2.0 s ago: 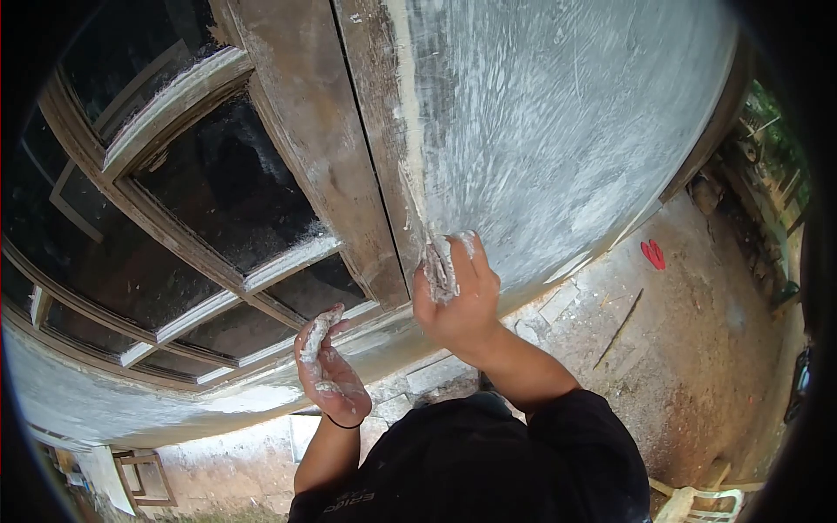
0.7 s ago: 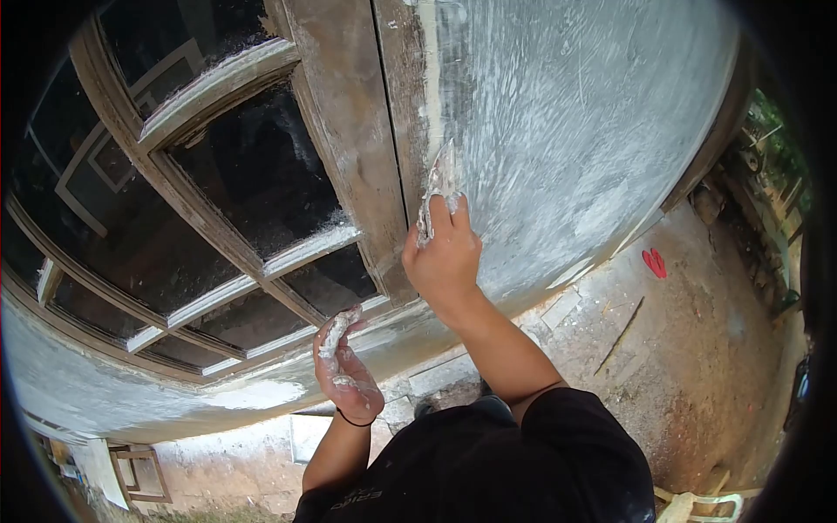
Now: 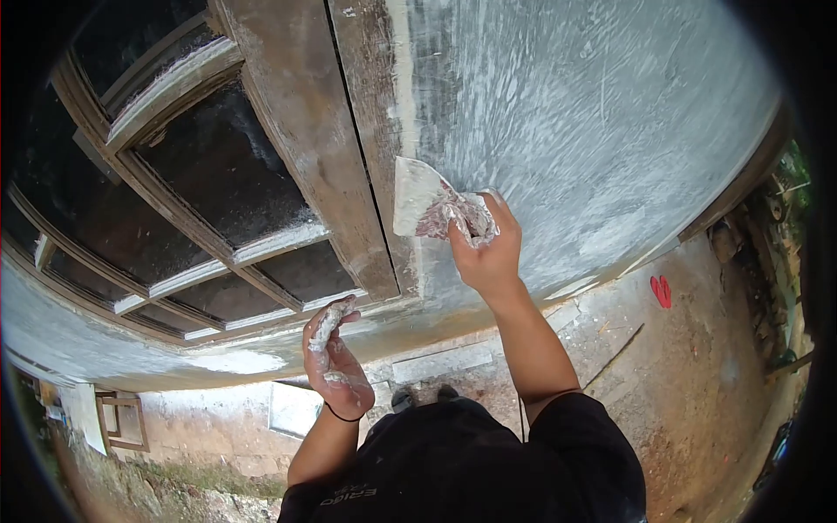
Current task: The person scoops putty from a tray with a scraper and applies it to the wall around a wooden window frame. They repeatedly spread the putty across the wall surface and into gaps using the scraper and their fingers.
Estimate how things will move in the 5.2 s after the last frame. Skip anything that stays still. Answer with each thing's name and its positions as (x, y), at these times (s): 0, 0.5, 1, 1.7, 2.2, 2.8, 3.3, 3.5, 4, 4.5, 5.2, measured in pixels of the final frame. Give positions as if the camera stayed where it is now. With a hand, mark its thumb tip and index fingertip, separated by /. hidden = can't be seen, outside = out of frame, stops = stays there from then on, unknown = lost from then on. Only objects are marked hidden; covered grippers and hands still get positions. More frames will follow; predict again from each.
red putty-covered scraper: (435, 207) (475, 211) (417, 214) (424, 218) (471, 224) (389, 229) (410, 235) (448, 220) (465, 235) (392, 261) (473, 242)
left hand: (333, 385)/(329, 307) (395, 361)/(386, 293) (300, 371)/(306, 303) (270, 375)/(279, 310) (318, 371)/(322, 312) (288, 371)/(300, 325) (304, 366)/(315, 322) (326, 364)/(335, 320) (317, 374)/(323, 329) (291, 376)/(302, 335) (348, 363)/(353, 320)
right hand: (451, 226)/(462, 202) (492, 229)/(501, 207) (396, 251)/(417, 219) (442, 235)/(454, 219) (492, 236)/(498, 226) (366, 265)/(377, 237) (419, 257)/(433, 241) (458, 238)/(473, 225) (465, 254)/(481, 244) (385, 283)/(398, 265) (475, 263)/(491, 252)

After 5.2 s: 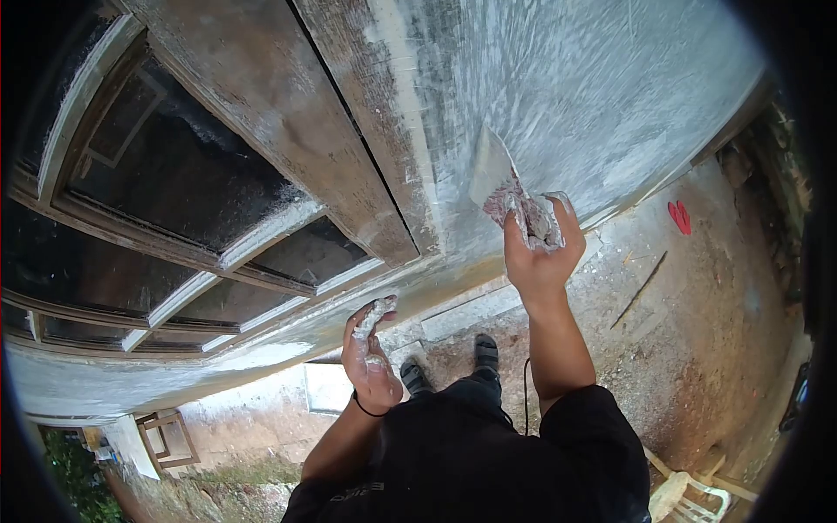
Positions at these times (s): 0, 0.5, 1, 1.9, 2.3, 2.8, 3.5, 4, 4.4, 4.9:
red putty-covered scraper: (504, 190) (424, 200) (426, 234) (485, 219) (415, 219) (454, 224) (485, 217) (410, 222) (437, 251) (477, 216)
left hand: (376, 363)/(372, 309) (334, 374)/(339, 324) (354, 367)/(356, 317) (348, 372)/(348, 318) (323, 382)/(330, 332) (359, 368)/(361, 320) (388, 365)/(382, 317) (334, 386)/(335, 342) (355, 387)/(354, 339) (407, 371)/(398, 320)
right hand: (509, 215)/(527, 198) (399, 244)/(410, 223) (427, 270)/(437, 246) (485, 243)/(500, 231) (394, 253)/(402, 238) (468, 244)/(473, 234) (493, 236)/(504, 226) (383, 265)/(389, 243) (439, 273)/(446, 266) (488, 232)/(497, 228)

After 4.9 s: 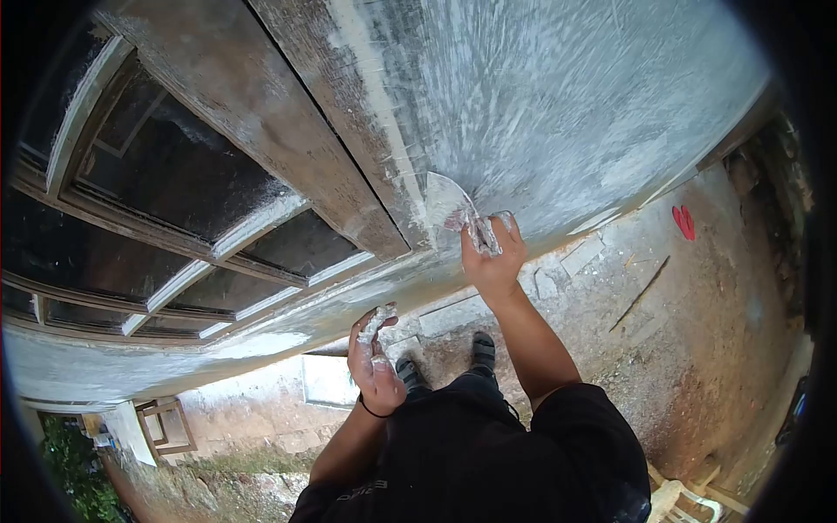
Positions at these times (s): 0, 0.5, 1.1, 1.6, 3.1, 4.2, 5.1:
red putty-covered scraper: (459, 212) (416, 221) (419, 239) (451, 214) (451, 209) (401, 251) (463, 233)
left hand: (380, 361)/(375, 312) (328, 377)/(332, 334) (341, 377)/(340, 335) (377, 368)/(372, 322) (377, 357)/(373, 307) (312, 369)/(314, 330) (365, 362)/(361, 320)
right hand: (470, 228)/(479, 224) (399, 250)/(407, 241) (422, 265)/(429, 256) (467, 227)/(476, 220) (464, 218)/(473, 206) (400, 276)/(404, 271) (470, 253)/(481, 249)

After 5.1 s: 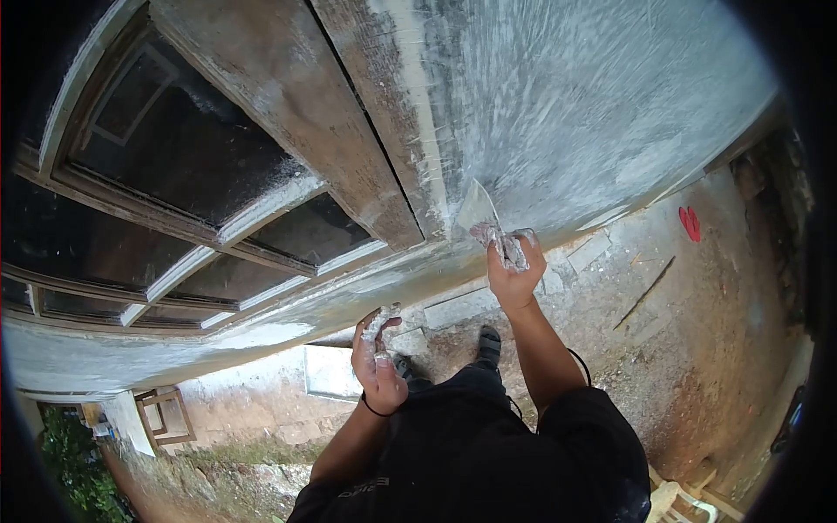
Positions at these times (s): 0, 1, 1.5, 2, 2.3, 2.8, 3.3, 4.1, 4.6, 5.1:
red putty-covered scraper: (485, 224) (458, 229) (494, 217) (438, 223) (416, 226) (457, 222) (479, 211) (419, 230) (456, 224) (481, 205)
left hand: (383, 358)/(379, 313) (362, 354)/(364, 316) (403, 347)/(401, 308) (335, 362)/(339, 327) (318, 363)/(325, 330) (379, 340)/(379, 300) (407, 331)/(401, 292) (316, 355)/(326, 319) (360, 341)/(365, 305) (408, 325)/(405, 290)
right hand: (491, 244)/(503, 241) (469, 252)/(476, 242) (507, 228)/(515, 222) (419, 243)/(426, 241) (396, 254)/(404, 238) (475, 233)/(478, 226) (493, 221)/(501, 215) (405, 259)/(409, 250) (474, 236)/(478, 230) (498, 213)/(508, 208)

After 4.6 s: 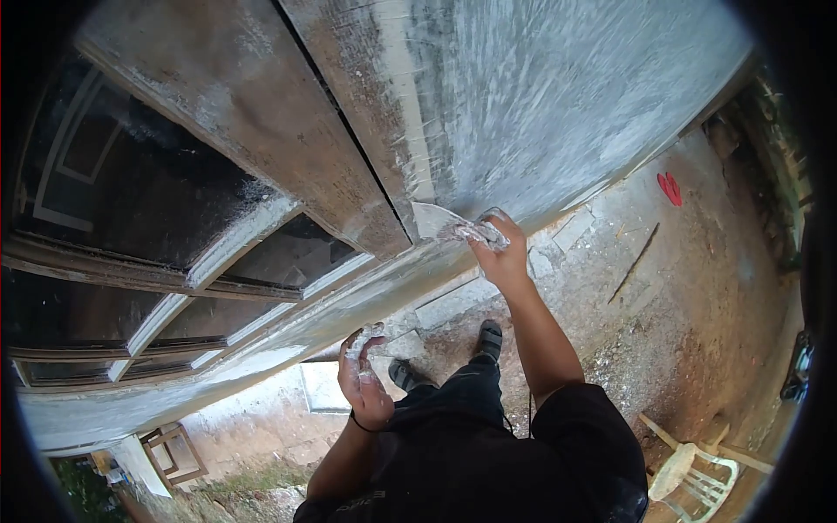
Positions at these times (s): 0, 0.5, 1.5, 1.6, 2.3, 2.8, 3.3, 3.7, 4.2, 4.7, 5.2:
red putty-covered scraper: (449, 226) (471, 202) (403, 232) (408, 237) (485, 230) (480, 207) (493, 210) (495, 104) (460, 123) (434, 206) (443, 236)
left hand: (364, 372)/(362, 331) (413, 347)/(403, 308) (333, 384)/(337, 348) (338, 384)/(341, 347) (419, 361)/(416, 321) (405, 362)/(406, 327) (378, 385)/(377, 347) (383, 391)/(385, 351) (398, 371)/(400, 332) (398, 358)/(398, 322) (400, 361)/(402, 329)
right hand: (470, 237)/(473, 231) (490, 209)/(501, 202) (382, 265)/(388, 251) (390, 273)/(395, 263) (499, 247)/(504, 240) (494, 214)/(505, 208) (515, 224)/(528, 217) (547, 100)/(539, 60) (504, 101)/(472, 81) (468, 208)/(459, 200) (465, 250)/(458, 247)

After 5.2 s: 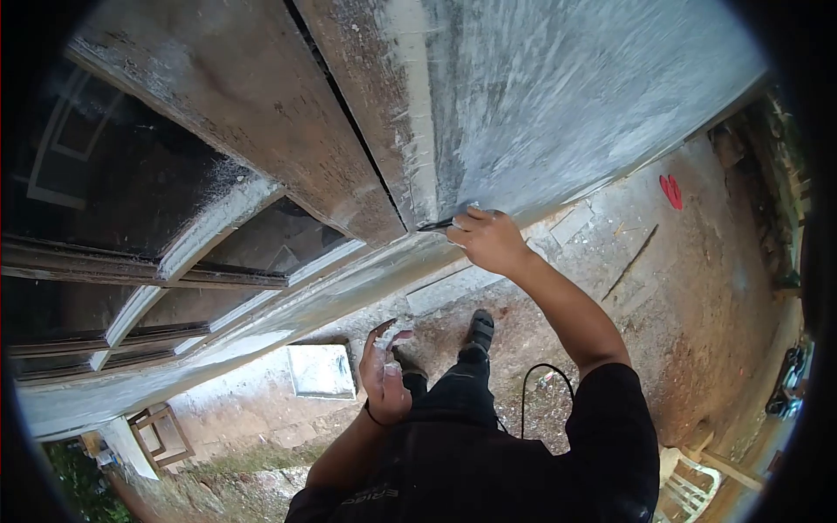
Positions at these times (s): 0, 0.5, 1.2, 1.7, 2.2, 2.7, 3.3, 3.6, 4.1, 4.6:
red putty-covered scraper: (442, 225) (474, 251) (464, 237) (484, 193) (494, 255) (508, 181) (462, 220) (457, 220) (446, 235) (444, 230)
left hand: (390, 362)/(394, 327) (398, 369)/(403, 327) (398, 347)/(397, 301) (425, 274)/(420, 240) (406, 277)/(403, 241) (350, 319)/(355, 282) (376, 321)/(377, 294) (387, 333)/(391, 308) (388, 346)/(389, 324) (393, 359)/(396, 337)
right hand: (465, 241)/(458, 237) (495, 246)/(498, 232) (485, 232)/(475, 237) (518, 200)/(510, 199) (535, 247)/(518, 234) (541, 193)/(543, 181) (486, 247)/(481, 238) (464, 268)/(465, 258) (444, 275)/(438, 269) (468, 246)/(472, 232)

